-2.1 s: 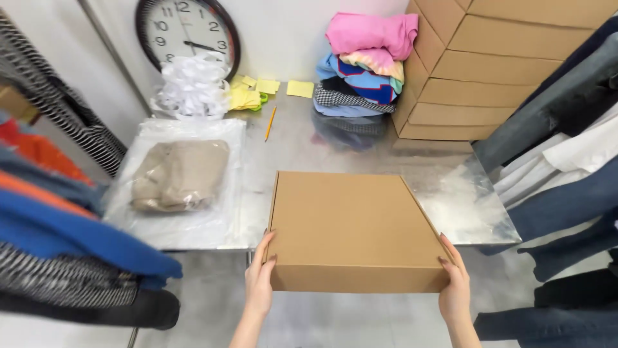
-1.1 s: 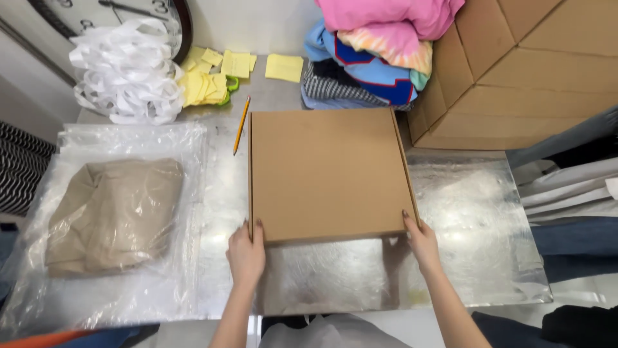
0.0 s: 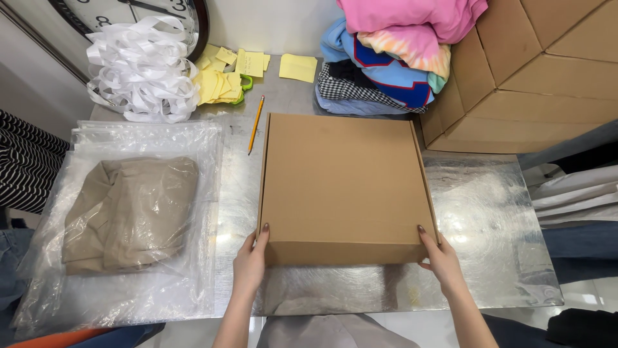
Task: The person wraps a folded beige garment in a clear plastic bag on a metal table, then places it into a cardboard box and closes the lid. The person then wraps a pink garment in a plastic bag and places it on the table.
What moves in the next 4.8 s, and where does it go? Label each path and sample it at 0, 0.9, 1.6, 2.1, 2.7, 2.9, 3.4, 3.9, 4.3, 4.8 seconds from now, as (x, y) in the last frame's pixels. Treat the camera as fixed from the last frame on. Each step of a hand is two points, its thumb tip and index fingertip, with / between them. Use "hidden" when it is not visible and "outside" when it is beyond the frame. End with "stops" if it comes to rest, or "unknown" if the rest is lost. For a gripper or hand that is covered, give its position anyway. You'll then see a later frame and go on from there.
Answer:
brown cardboard mailer box: (346, 187) (350, 164) (348, 139) (355, 136) (348, 125) stops
beige garment in clear plastic bag: (132, 214) (132, 214) (132, 214) (132, 214) (132, 214) (132, 214) (126, 215) (121, 216) (104, 212) (253, 167)
left hand: (265, 226)/(260, 228) (275, 116)/(194, 67) (270, 35)/(255, 10) (279, 86)/(269, 72) (133, 251)/(117, 246) (127, 273)/(109, 284) (112, 256)/(127, 262) (103, 244)/(114, 249) (104, 247)/(118, 251) (264, 227)/(272, 232)
right hand: (421, 230)/(421, 228) (468, 153)/(529, 105) (474, 69)/(476, 76) (446, 100)/(460, 84) (211, 162)/(203, 152) (165, 166)/(170, 146) (148, 163)/(173, 158) (135, 170)/(164, 149) (137, 168)/(159, 149) (305, 127)/(302, 123)

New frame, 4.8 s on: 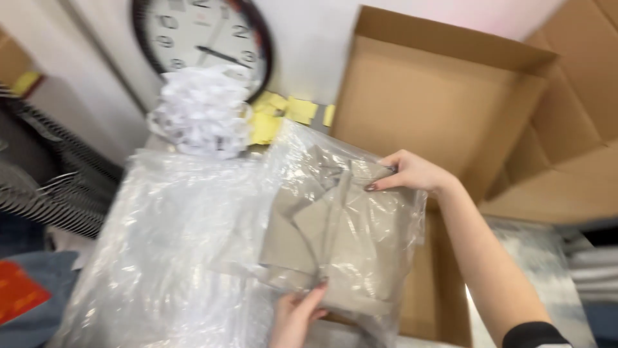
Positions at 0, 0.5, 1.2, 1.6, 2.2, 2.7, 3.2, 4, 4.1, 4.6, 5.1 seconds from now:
brown cardboard mailer box: (435, 174) (435, 174) (435, 174) (435, 174) (435, 174) (412, 184) (427, 172) (458, 246) (447, 248) (407, 238) (405, 228)
beige garment in clear plastic bag: (336, 232) (408, 252) (403, 245) (400, 242) (503, 222) (503, 222) (503, 222) hidden hidden hidden hidden
left hand: (324, 285)/(327, 288) (393, 291)/(391, 289) (379, 257)/(367, 229) (374, 257)/(365, 229) (367, 139)/(336, 101) (332, 128)/(321, 141) (335, 137)/(331, 135) (329, 269)/(323, 234) (321, 281)/(332, 249) (294, 310)/(322, 271) (324, 288)/(305, 251)
right hand: (372, 189)/(366, 184) (409, 221)/(425, 215) (379, 240)/(405, 216) (375, 239)/(404, 215) (494, 173)/(542, 155) (495, 160)/(487, 174) (490, 167)/(485, 164) (546, 283)/(563, 257) (538, 302)/(542, 268) (495, 323)/(483, 281) (479, 299)/(480, 273)

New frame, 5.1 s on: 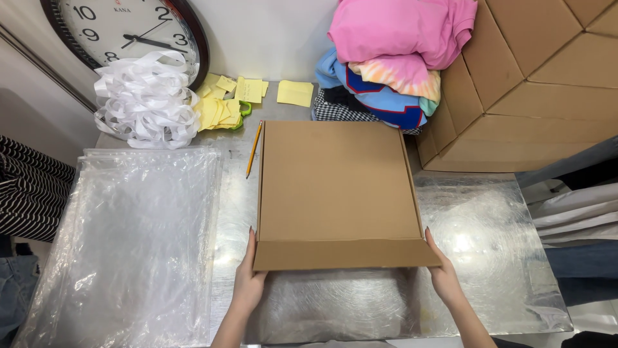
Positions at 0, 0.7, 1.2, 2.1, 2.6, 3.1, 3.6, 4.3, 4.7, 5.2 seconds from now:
brown cardboard mailer box: (338, 193) (366, 199) (365, 145) (356, 149) (354, 149) (367, 186) (343, 210) (340, 211) (339, 213) (341, 223)
left hand: (269, 262)/(249, 229) (232, 194)/(244, 172) (232, 121)/(227, 149) (249, 133)/(245, 115) (257, 145)/(227, 114) (262, 209)/(231, 164) (247, 257)/(243, 233) (321, 218)/(315, 194) (283, 233)/(264, 212) (285, 250)/(270, 236)
right hand: (425, 254)/(428, 230) (507, 186)/(489, 175) (498, 123)/(491, 144) (484, 131)/(467, 122) (473, 149)/(483, 115) (481, 206)/(494, 164) (440, 254)/(451, 227) (331, 211)/(338, 188) (384, 229)/(404, 208) (411, 240)/(424, 247)

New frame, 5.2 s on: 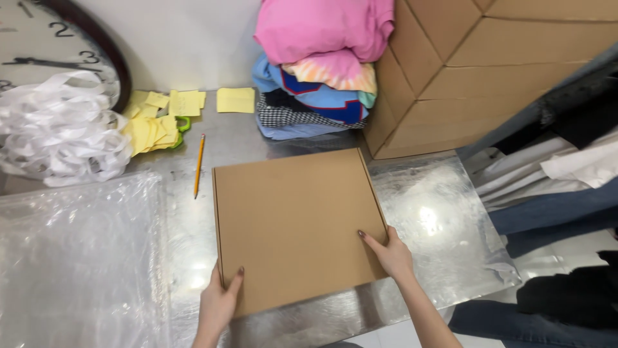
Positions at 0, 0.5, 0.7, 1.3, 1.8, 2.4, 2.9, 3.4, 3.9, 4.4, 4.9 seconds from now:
brown cardboard mailer box: (297, 227) (395, 244) (423, 235) (460, 209) (461, 208) (397, 193) stops
clear plastic bag: hidden hidden hidden hidden hidden hidden (88, 286) (88, 286) (76, 285) (126, 262) (130, 246)
left hand: (240, 269)/(224, 256) (345, 294)/(315, 265) (379, 286)/(347, 257) (421, 256)/(390, 232) (388, 264)/(368, 236) (203, 304)/(182, 292) (149, 298)/(121, 285) (137, 281)/(115, 264) (125, 272)/(114, 262) (185, 315)/(193, 293) (124, 321)/(135, 291)
right hand: (363, 233)/(378, 236) (465, 247)/(480, 244) (475, 261)/(509, 267) (485, 238)/(522, 240) (459, 253)/(484, 241) (252, 285)/(256, 247) (202, 269)/(208, 234) (196, 258)/(199, 224) (198, 252)/(202, 223) (223, 228)/(221, 223) (221, 247)/(228, 253)

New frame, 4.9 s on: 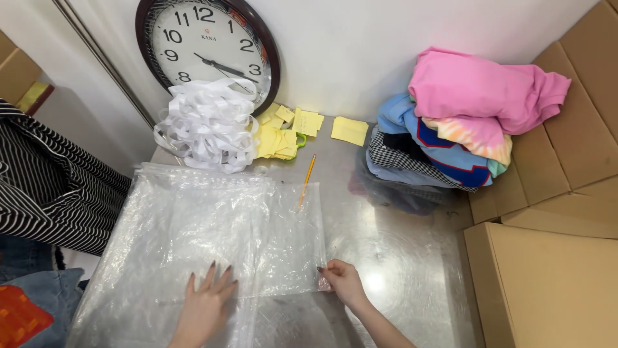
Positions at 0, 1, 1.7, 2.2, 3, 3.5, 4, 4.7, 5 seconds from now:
pink garment: (486, 90) (486, 90) (486, 86) (485, 187) (397, 268) (394, 261) (392, 270) (397, 280) (410, 276)
left hand: (222, 307)/(237, 282) (321, 251)/(301, 227) (321, 251)/(304, 226) (325, 248)/(307, 222) (364, 258)/(347, 249) (390, 254)/(373, 248) (378, 270)/(353, 253) (395, 285)/(365, 275) (400, 287)/(377, 265)
right hand: (321, 269)/(327, 278) (464, 127)/(489, 96) (483, 95)/(476, 76) (523, 187)/(524, 195) (425, 252)/(454, 251) (411, 255)/(410, 251) (409, 263)/(425, 253) (398, 258)/(402, 254) (416, 256)/(422, 253)

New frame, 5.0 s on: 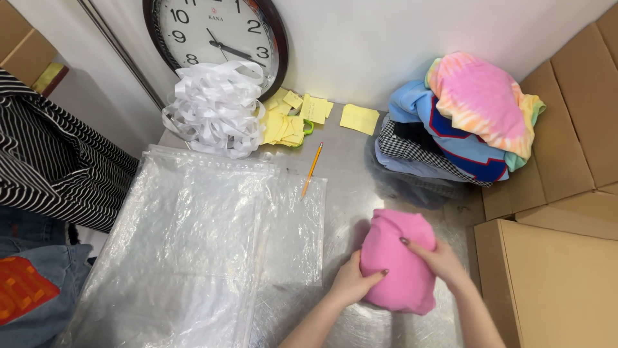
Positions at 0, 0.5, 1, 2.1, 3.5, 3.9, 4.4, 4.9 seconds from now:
clear plastic bag: (245, 227) (245, 227) (243, 220) (245, 221) (243, 225) (247, 229) (250, 230) (260, 241)
left hand: (386, 271)/(366, 249) (331, 250)/(317, 239) (311, 249)/(310, 245) (312, 246)/(309, 246) (304, 252)/(302, 257) (308, 259)/(305, 264) (285, 256)/(282, 261) (308, 254)/(306, 262)
right hand: (406, 241)/(415, 239) (364, 243)/(392, 217) (363, 246)/(387, 223) (364, 247)/(386, 224) (313, 247)/(313, 242) (313, 249)/(313, 251) (326, 248)/(325, 255) (324, 222)/(324, 242)

